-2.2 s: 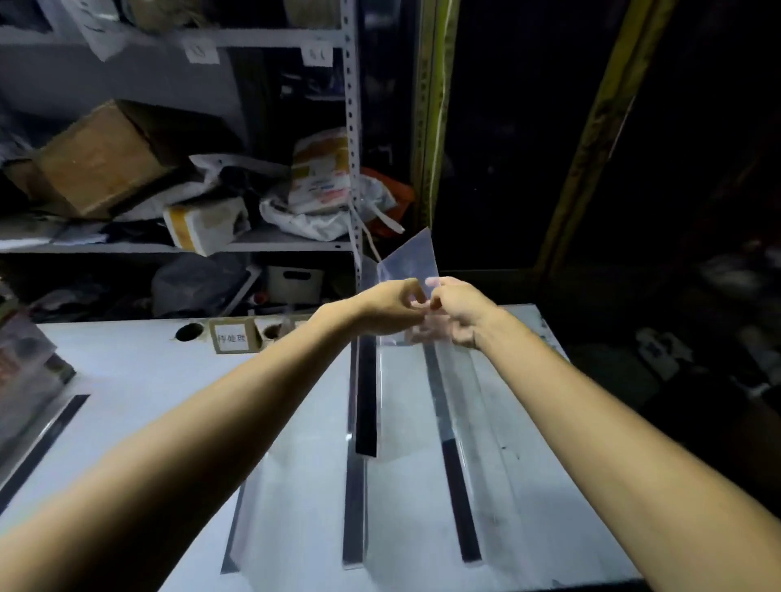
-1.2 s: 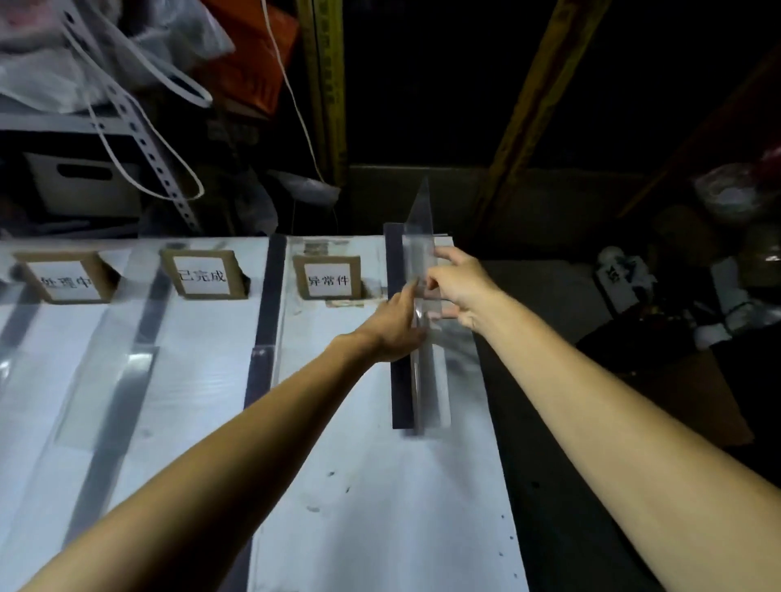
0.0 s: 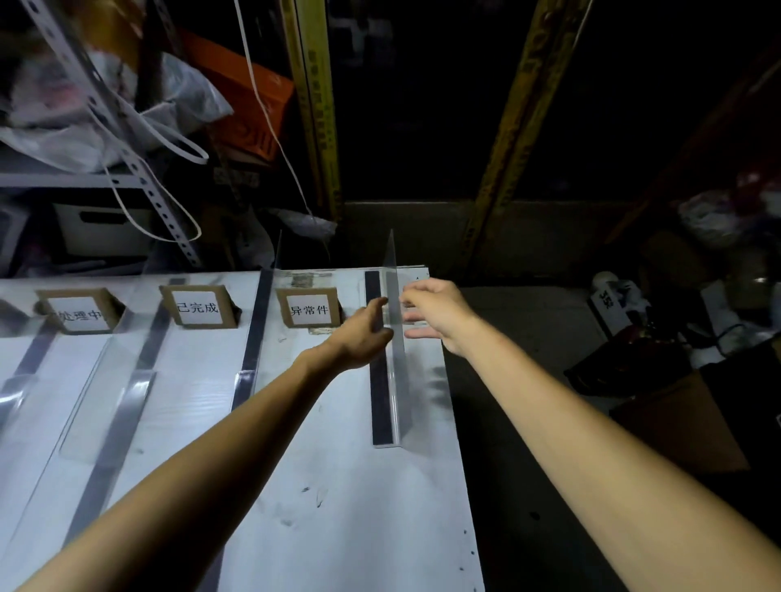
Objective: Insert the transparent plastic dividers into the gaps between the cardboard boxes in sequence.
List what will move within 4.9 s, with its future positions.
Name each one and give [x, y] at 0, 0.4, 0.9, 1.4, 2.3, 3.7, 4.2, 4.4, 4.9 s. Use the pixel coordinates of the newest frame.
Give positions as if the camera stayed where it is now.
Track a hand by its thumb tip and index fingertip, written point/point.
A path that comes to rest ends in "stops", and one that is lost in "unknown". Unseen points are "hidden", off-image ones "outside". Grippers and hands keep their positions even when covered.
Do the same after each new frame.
transparent plastic divider with black strip: [390, 349] [387, 316] stops
transparent plastic divider with black strip: outside outside outside outside outside outside outside outside [208, 405]
left hand: [390, 330]/[384, 295] [336, 293]/[339, 289] outside outside outside outside outside outside [212, 494]/[258, 361]
right hand: [403, 295]/[400, 288] [314, 274]/[308, 273] outside outside outside outside outside outside [256, 351]/[287, 280]

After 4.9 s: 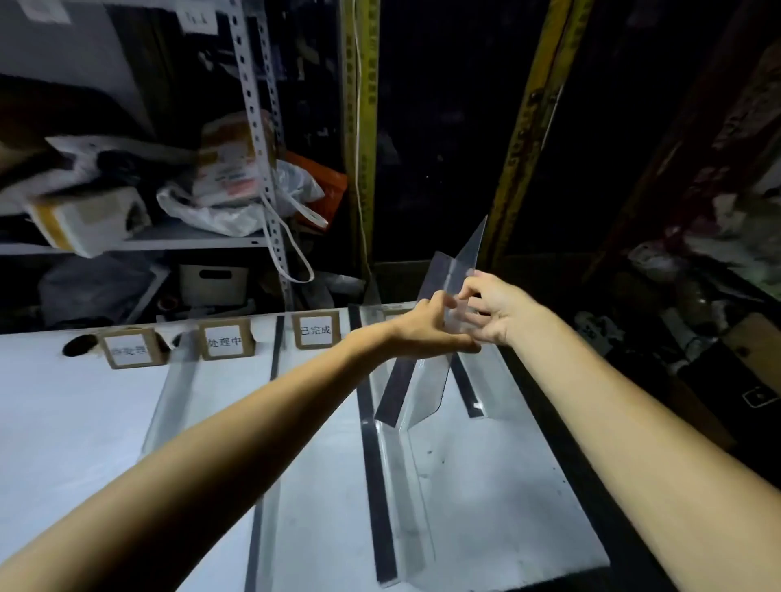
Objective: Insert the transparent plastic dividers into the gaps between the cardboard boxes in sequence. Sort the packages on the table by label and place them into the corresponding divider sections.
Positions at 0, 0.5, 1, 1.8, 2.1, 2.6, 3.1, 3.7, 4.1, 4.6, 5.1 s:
transparent plastic divider with black strip: [428, 342] [495, 388] [508, 455] [508, 455] [514, 471] stops
left hand: [485, 352]/[457, 313] [507, 347]/[491, 346] [499, 439]/[493, 418] [501, 415]/[495, 433] [516, 388]/[505, 405] [439, 350]/[429, 370] outside outside unknown
right hand: [462, 303]/[463, 270] [510, 344]/[500, 316] [517, 408]/[507, 381] [514, 412]/[506, 397] [524, 389]/[518, 389] [426, 349]/[423, 362] outside outside outside outside unknown

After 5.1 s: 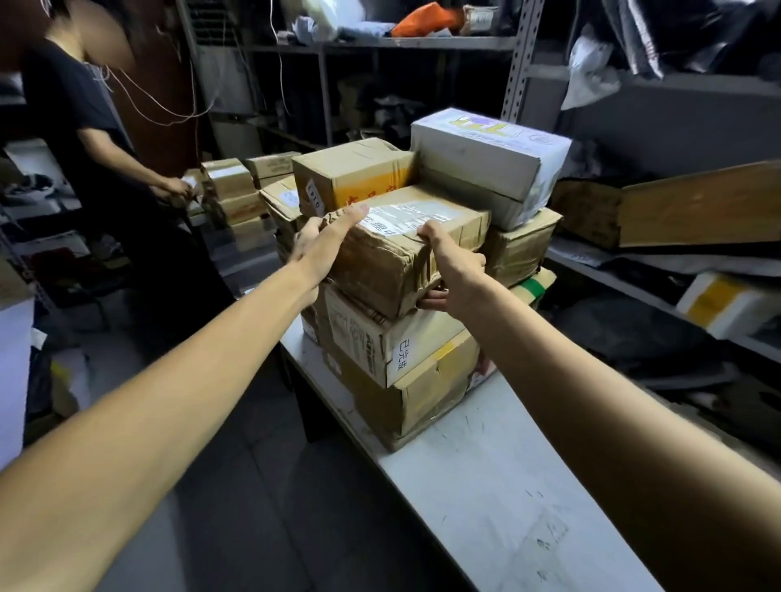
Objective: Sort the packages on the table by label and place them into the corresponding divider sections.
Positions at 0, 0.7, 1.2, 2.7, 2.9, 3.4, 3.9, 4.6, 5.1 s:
crumpled brown box labeled 处理中: [397, 244] [427, 260] [518, 297] outside outside outside outside outside outside
left hand: [368, 199]/[337, 222] [414, 231]/[371, 237] [512, 275]/[486, 300] outside outside outside outside outside outside
right hand: [415, 230]/[463, 261] [452, 248]/[463, 269] [571, 284]/[553, 297] outside outside outside outside outside outside

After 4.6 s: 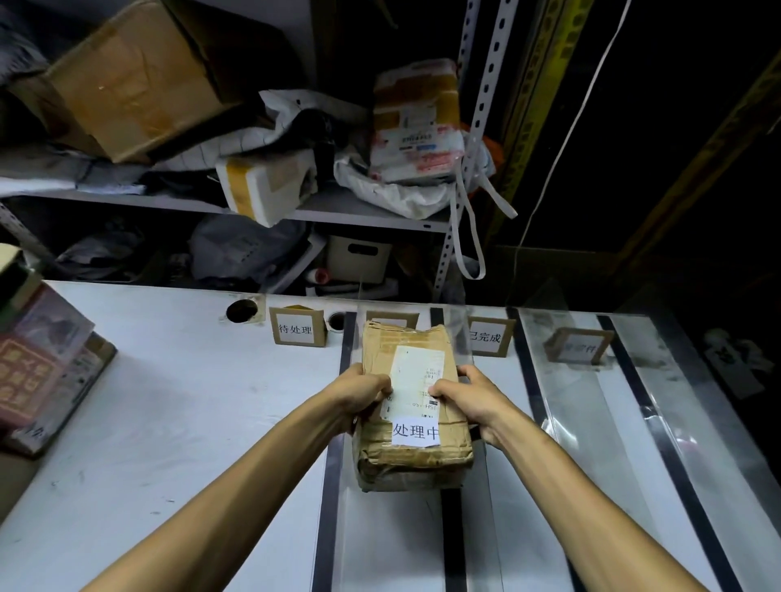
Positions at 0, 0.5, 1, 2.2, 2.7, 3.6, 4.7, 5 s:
left hand: [387, 388]/[377, 376] [401, 410]/[380, 360] [413, 464]/[417, 384] [48, 541]/[74, 502] outside outside outside outside/[150, 586]
right hand: [430, 391]/[443, 375] [411, 419]/[434, 368] [412, 464]/[417, 383] [63, 554]/[83, 504] outside outside outside/[174, 490] outside/[293, 503]

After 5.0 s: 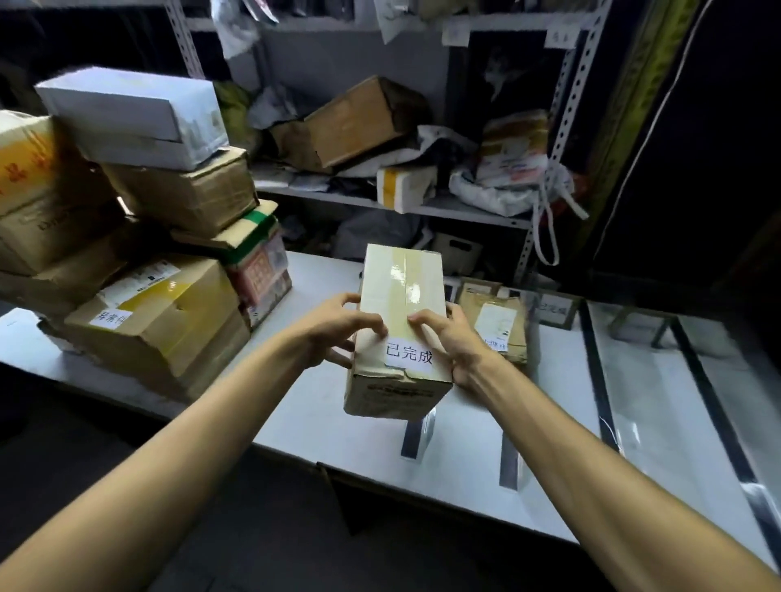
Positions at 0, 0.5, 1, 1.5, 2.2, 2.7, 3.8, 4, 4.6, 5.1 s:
cream box labeled 已完成: [400, 330] [499, 328] [615, 337] [599, 330] [579, 340] stops
left hand: [385, 332]/[374, 304] [499, 316]/[481, 296] [624, 321]/[598, 309] [587, 316]/[580, 313] [573, 331]/[543, 316] [611, 314]/[612, 320] [170, 381]/[191, 373] [113, 379]/[139, 372] [93, 308]/[75, 306] [107, 294]/[110, 317]
right hand: [408, 317]/[429, 307] [516, 322]/[536, 309] [631, 322]/[647, 316] [612, 320]/[623, 313] [597, 337]/[602, 333] [614, 310]/[599, 313] [198, 381]/[198, 391] [148, 371]/[147, 382] [152, 288]/[207, 294] [161, 291]/[216, 298]

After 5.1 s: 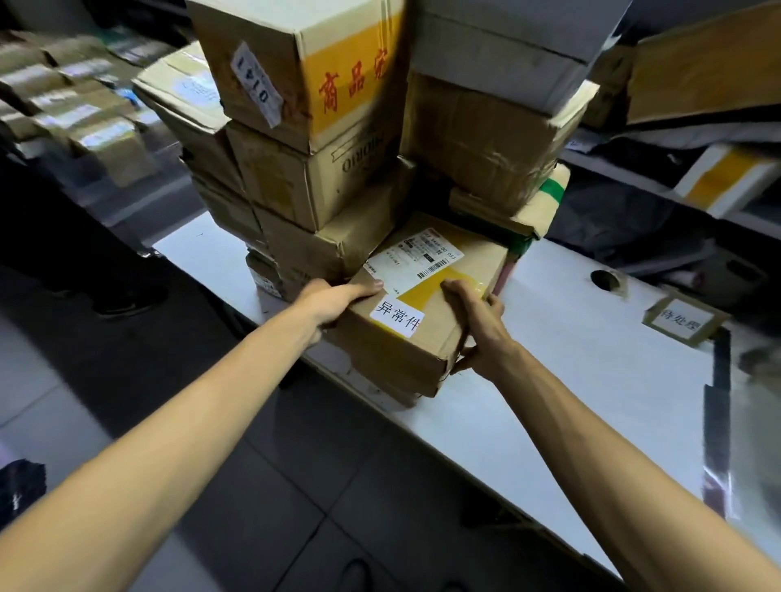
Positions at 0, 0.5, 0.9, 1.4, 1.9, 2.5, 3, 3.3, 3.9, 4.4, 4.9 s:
brown box with yellow tape labeled 异常件: [417, 299] [435, 319] [435, 321] [464, 346] [609, 409] outside outside outside outside outside outside
left hand: [388, 278]/[357, 292] [430, 304]/[412, 325] [416, 300]/[421, 312] [442, 321]/[443, 335] [609, 377]/[561, 365] outside outside outside outside outside outside
right hand: [441, 283]/[478, 295] [467, 305]/[483, 306] [469, 305]/[482, 303] [507, 328]/[510, 322] [676, 408]/[669, 403] outside outside unknown

